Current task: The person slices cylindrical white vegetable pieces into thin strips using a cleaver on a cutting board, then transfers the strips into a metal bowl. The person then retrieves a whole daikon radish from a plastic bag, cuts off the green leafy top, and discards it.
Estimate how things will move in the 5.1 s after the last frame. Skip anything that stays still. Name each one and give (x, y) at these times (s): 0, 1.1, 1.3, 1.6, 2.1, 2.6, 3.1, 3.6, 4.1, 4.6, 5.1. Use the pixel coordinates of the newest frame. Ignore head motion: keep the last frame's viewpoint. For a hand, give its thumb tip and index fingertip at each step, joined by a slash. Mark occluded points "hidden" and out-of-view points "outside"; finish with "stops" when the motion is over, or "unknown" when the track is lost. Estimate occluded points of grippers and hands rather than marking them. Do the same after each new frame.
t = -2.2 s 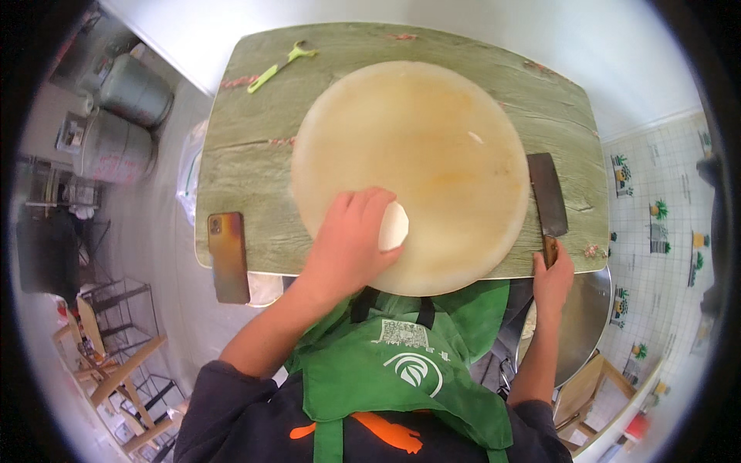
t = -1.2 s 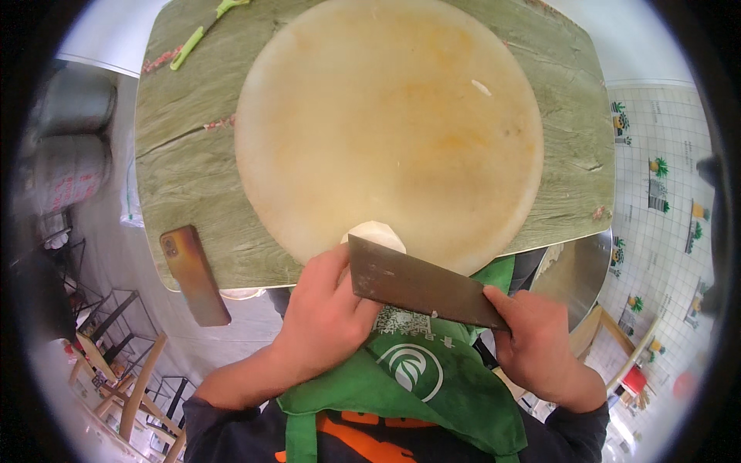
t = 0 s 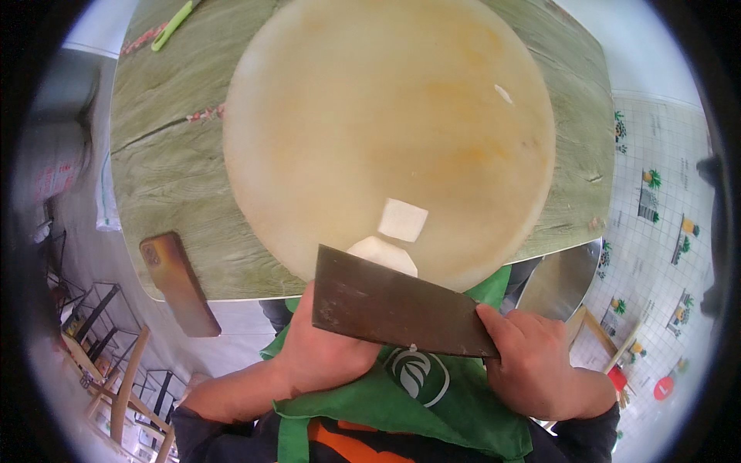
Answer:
peeled white radish piece: (382, 259) (382, 258) (378, 261) (379, 262) (378, 264) (378, 260) (378, 261) (378, 260) (378, 259) (386, 249) (397, 233)
cleaver with wooden handle: (408, 313) (350, 272) (379, 327) (402, 330) (401, 344) (356, 316) (334, 307) (386, 362) (372, 342) (515, 265) (464, 276)
left hand: (380, 327)/(397, 301) (360, 325)/(377, 304) (353, 331)/(370, 311) (351, 333)/(374, 309) (350, 330)/(367, 313) (344, 327)/(365, 311) (344, 320)/(360, 305) (347, 326)/(358, 312) (347, 309)/(361, 298) (360, 279)/(422, 215) (404, 260)/(394, 198)
right hand: (489, 347)/(481, 309) (430, 313)/(422, 284) (461, 343)/(456, 313) (471, 356)/(472, 338) (467, 356)/(469, 343) (435, 330)/(433, 315) (418, 328)/(416, 313) (462, 360)/(461, 346) (431, 326)/(433, 318) (482, 294)/(484, 297) (469, 296)/(473, 298)

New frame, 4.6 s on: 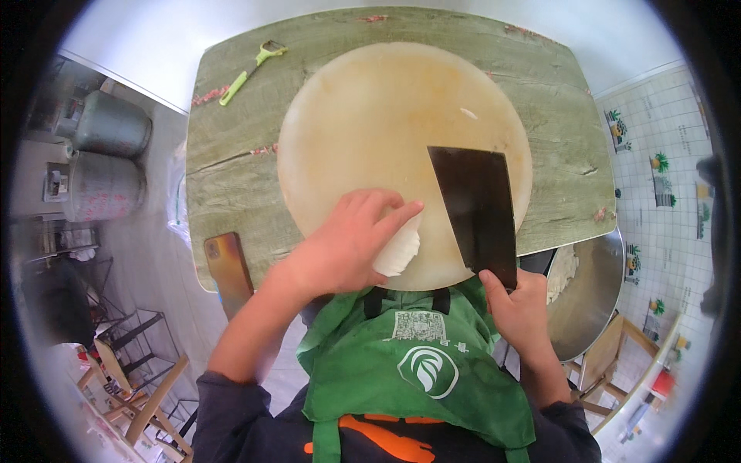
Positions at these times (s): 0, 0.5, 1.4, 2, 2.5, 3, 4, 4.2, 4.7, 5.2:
peeled white radish piece: (396, 243) (404, 232) (403, 238) (405, 243) (406, 244) (409, 241) (406, 228) stops
cleaver with wooden handle: (477, 218) (436, 226) (440, 239) (425, 249) (428, 267) (432, 282) (412, 251) (421, 267) (397, 241) (376, 243)
left hand: (378, 270)/(415, 208) (414, 255)/(394, 197) (414, 263)/(383, 216) (414, 267)/(385, 221) (410, 280)/(384, 232) (407, 283)/(387, 239) (418, 273)/(385, 232) (415, 274)/(387, 237) (411, 274)/(387, 245) (408, 273)/(388, 253)
right hand: (483, 276)/(488, 283) (470, 278)/(476, 282) (499, 305)/(495, 290) (484, 292)/(481, 280) (494, 316)/(487, 282) (499, 315)/(489, 287) (477, 291)/(471, 272) (489, 309)/(482, 288) (454, 285)/(451, 268) (441, 284)/(443, 275)

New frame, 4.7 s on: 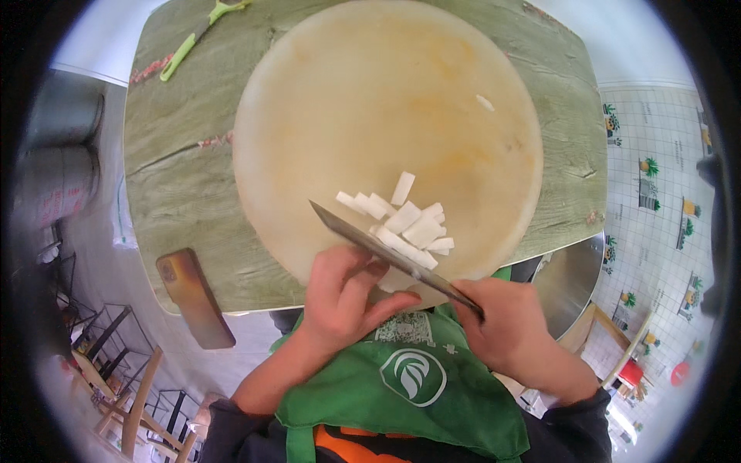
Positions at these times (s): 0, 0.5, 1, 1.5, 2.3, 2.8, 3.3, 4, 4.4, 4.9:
peeled white radish piece: (402, 237) (402, 236) (400, 239) (401, 232) (422, 210) (519, 242) (574, 306) hidden hidden hidden
cleaver with wooden handle: (388, 253) (361, 252) (398, 294) (370, 259) (438, 225) (510, 255) (547, 327) (538, 335) (560, 340) (599, 299)
left hand: (404, 291)/(380, 265) (400, 290)/(380, 274) (384, 300)/(383, 282) (389, 286)/(369, 280) (431, 233)/(436, 184) (510, 266)/(535, 233) (559, 307)/(574, 289) (537, 323)/(542, 323) (536, 331)/(543, 331) (526, 293)/(536, 289)
right hand: (454, 308)/(451, 289) (437, 302)/(438, 291) (472, 347)/(471, 324) (433, 306)/(442, 298) (416, 267)/(419, 276) (469, 297)/(462, 305) (523, 337)/(517, 343) (516, 349)/(511, 353) (530, 347)/(524, 350) (560, 309)/(554, 311)

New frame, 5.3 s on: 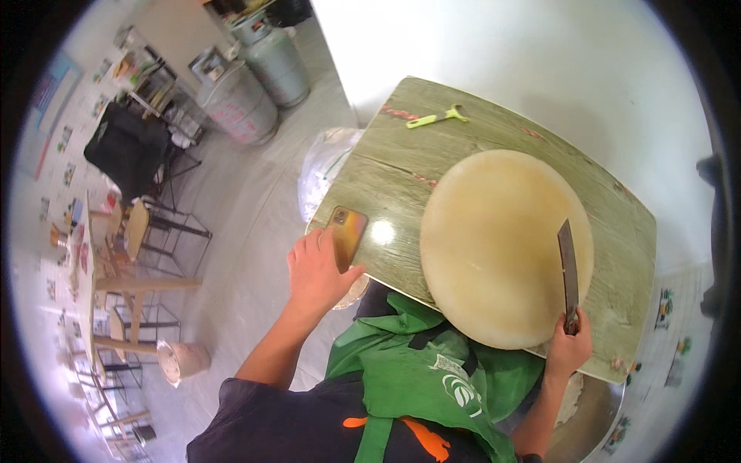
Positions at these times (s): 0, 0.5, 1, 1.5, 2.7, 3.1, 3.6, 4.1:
cleaver with wooden handle: (568, 269) (530, 246) stops
clear plastic bag of radishes: (325, 171) (325, 171) (325, 171) (320, 174) (258, 285) (254, 296) (254, 296) (263, 285)
left hand: (361, 269)/(336, 231) (354, 283)/(318, 250) (318, 210)/(301, 192) (270, 180)/(268, 180) (173, 289)/(170, 287) (307, 366)/(311, 373) (294, 306)/(277, 296) (239, 300)/(240, 298)
right hand: (562, 320)/(576, 311) (542, 293)/(563, 279) (545, 301)/(561, 287) (544, 301)/(559, 288) (548, 287)/(562, 275) (546, 283)/(559, 271) (551, 280)/(564, 271) (563, 285)/(573, 276)

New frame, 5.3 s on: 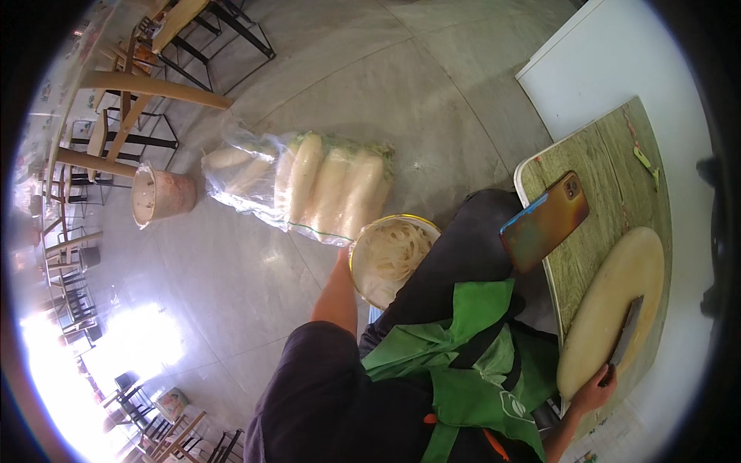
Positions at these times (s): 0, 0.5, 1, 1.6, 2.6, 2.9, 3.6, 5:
clear plastic bag of radishes: (310, 183) (302, 179) (286, 183) (290, 187) (289, 259) (289, 269) (318, 283) (318, 283)
left hand: (349, 236)/(360, 241) (337, 234)/(339, 237) (271, 229)/(281, 234) (278, 158)/(275, 157) (273, 352)/(264, 344) (301, 295)/(288, 280) (342, 237)/(343, 225) (294, 204)/(290, 211)
right hand: (607, 367)/(612, 366) (607, 364)/(612, 363) (605, 360)/(612, 360) (605, 356)/(612, 356) (609, 346)/(622, 341) (608, 360)/(620, 354) (598, 385)/(610, 376) (586, 379)/(602, 371)

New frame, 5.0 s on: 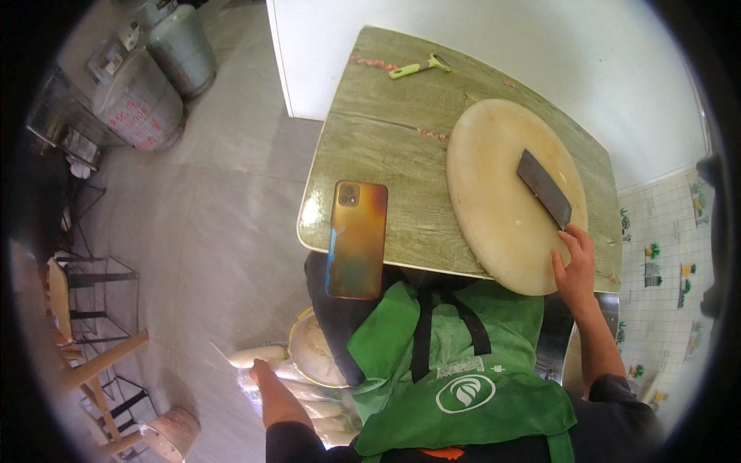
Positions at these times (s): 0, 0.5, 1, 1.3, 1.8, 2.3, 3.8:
whole daikon radish with green top: hidden hidden hidden hidden (225, 413) (370, 345) (499, 268)
left hand: (252, 361)/(256, 368) (280, 363)/(272, 359) (256, 352)/(258, 363) (260, 344)/(270, 342) (212, 445)/(223, 427) (190, 454)/(154, 368) (491, 335)/(459, 280)
right hand: (557, 255)/(562, 235) (489, 275)/(485, 256) (505, 269)/(497, 252) (504, 272)/(496, 256) (399, 347)/(381, 332) (366, 405)/(339, 319) (556, 253)/(569, 228)

